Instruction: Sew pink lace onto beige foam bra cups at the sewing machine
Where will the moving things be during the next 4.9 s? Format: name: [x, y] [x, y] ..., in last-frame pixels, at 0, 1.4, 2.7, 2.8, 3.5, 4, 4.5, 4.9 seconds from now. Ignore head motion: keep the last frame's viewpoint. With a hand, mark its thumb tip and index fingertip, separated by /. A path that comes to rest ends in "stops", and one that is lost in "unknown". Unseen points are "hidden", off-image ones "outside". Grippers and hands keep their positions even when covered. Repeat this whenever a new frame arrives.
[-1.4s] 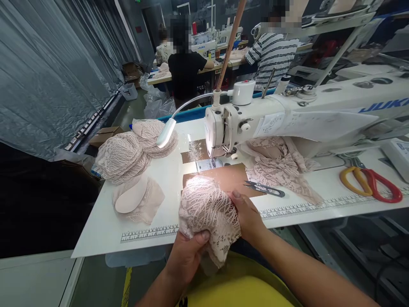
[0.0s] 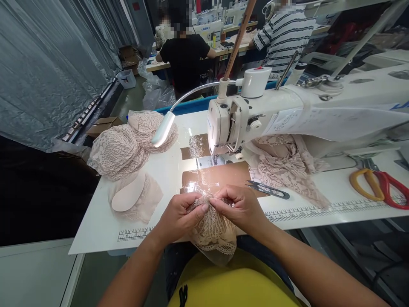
pink lace-covered foam bra cup: [212, 229] [201, 176] [195, 161] [195, 161] [207, 198] [203, 197] [205, 200] [207, 201]
left hand: [206, 206]/[201, 214] [220, 177]/[219, 184] [215, 170]/[214, 163] [214, 170]/[214, 160] [206, 173]/[207, 165] [202, 193]/[199, 169] [210, 177]/[205, 177] [213, 180]/[208, 177]
right hand: [211, 199]/[219, 208] [230, 173]/[220, 176] [227, 174]/[216, 170] [227, 175]/[216, 170] [225, 179]/[216, 179] [217, 208]/[215, 206] [220, 185]/[220, 188] [222, 183]/[223, 187]

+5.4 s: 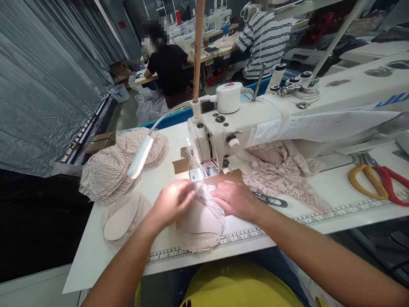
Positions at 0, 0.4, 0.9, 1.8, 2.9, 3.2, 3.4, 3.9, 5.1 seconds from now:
pink lace-covered foam bra cup: [200, 218] [208, 218] [198, 206] [186, 196] [186, 196] [184, 196] [184, 195] [184, 195] [184, 187]
left hand: [193, 192]/[195, 188] [210, 198]/[214, 186] [201, 190]/[209, 177] [205, 200]/[204, 206] [207, 205]/[215, 202] [205, 204]/[214, 200] [203, 203]/[214, 193] [204, 199]/[210, 187] [197, 189]/[208, 178]
right hand: [214, 196]/[220, 202] [222, 188]/[213, 186] [219, 184]/[211, 180] [224, 190]/[218, 193] [227, 207]/[218, 206] [226, 202]/[218, 200] [228, 202]/[219, 202] [228, 203]/[218, 200] [222, 194]/[219, 196]

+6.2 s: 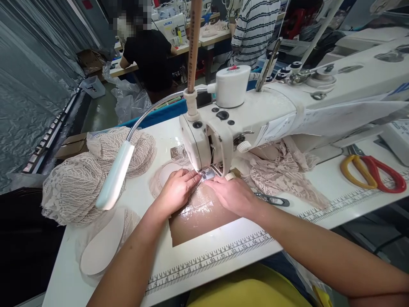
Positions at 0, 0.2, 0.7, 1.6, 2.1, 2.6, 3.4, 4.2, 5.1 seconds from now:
pink lace-covered foam bra cup: [171, 179] [171, 179] [191, 207] [189, 203] [190, 201] [187, 200] [187, 200] [190, 200] [185, 193]
left hand: [194, 185]/[205, 177] [193, 184]/[202, 176] [193, 193]/[195, 190] [203, 197]/[206, 183] [185, 188]/[186, 188] [169, 184]/[164, 189] [188, 198]/[188, 189] [192, 200]/[193, 195] [187, 190]/[187, 182]
right hand: [217, 187]/[205, 184] [216, 187]/[206, 183] [218, 183]/[210, 181] [215, 187]/[208, 185] [212, 212]/[213, 212] [212, 217]/[213, 215] [222, 200]/[214, 202] [217, 192]/[212, 194] [218, 189]/[207, 186]

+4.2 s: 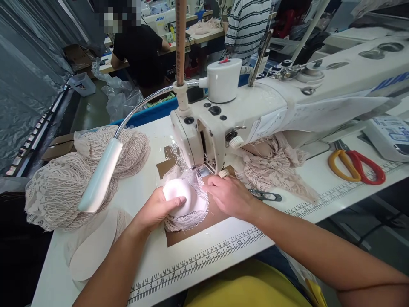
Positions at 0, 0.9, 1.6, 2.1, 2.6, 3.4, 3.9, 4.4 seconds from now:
pink lace-covered foam bra cup: [185, 199] [180, 191] [177, 185] [177, 185] [177, 184] [175, 181] stops
left hand: [186, 199]/[187, 193] [181, 188]/[182, 181] [176, 183]/[173, 174] [175, 194]/[172, 195] [173, 197]/[178, 197] [199, 194]/[202, 183] [198, 196]/[201, 184] [199, 196]/[203, 186]
right hand: [212, 189]/[207, 192] [213, 187]/[202, 184] [210, 191]/[201, 191] [213, 187]/[202, 183] stops

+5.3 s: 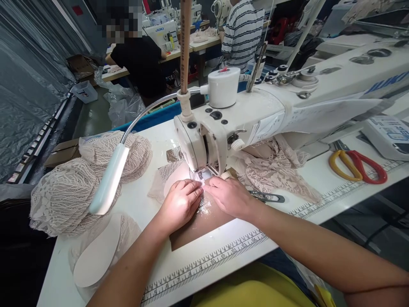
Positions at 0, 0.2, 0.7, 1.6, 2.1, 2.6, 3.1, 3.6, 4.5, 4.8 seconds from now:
pink lace-covered foam bra cup: [176, 182] [176, 182] [175, 182] [175, 181] [170, 175] [164, 171] [153, 180] stops
pink lace-covered foam bra cup: [102, 249] [102, 249] [102, 249] [102, 249] [102, 249] [102, 249] [107, 261] [199, 260] [206, 221] [202, 220]
left hand: [201, 197]/[207, 191] [202, 198]/[206, 190] [201, 200]/[205, 190] [201, 199]/[205, 188] [198, 191]/[198, 177] [184, 182]/[180, 169] [91, 247]/[79, 261] [185, 243]/[186, 212] [207, 205]/[207, 196] [205, 205]/[203, 183]

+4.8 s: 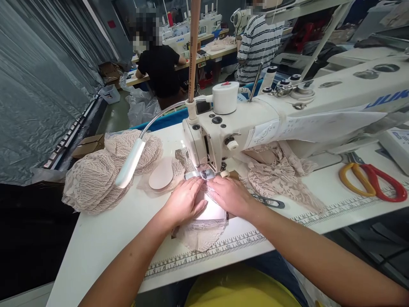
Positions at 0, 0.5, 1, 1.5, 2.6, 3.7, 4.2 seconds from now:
pink lace-covered foam bra cup: [202, 215] [195, 209] [193, 208] [191, 204] [190, 198] [187, 189] [186, 185]
left hand: [206, 201]/[206, 181] [198, 197]/[204, 180] [204, 200]/[205, 191] [199, 194]/[200, 186] [197, 193]/[209, 185] [200, 192]/[203, 178] [197, 194]/[196, 194]

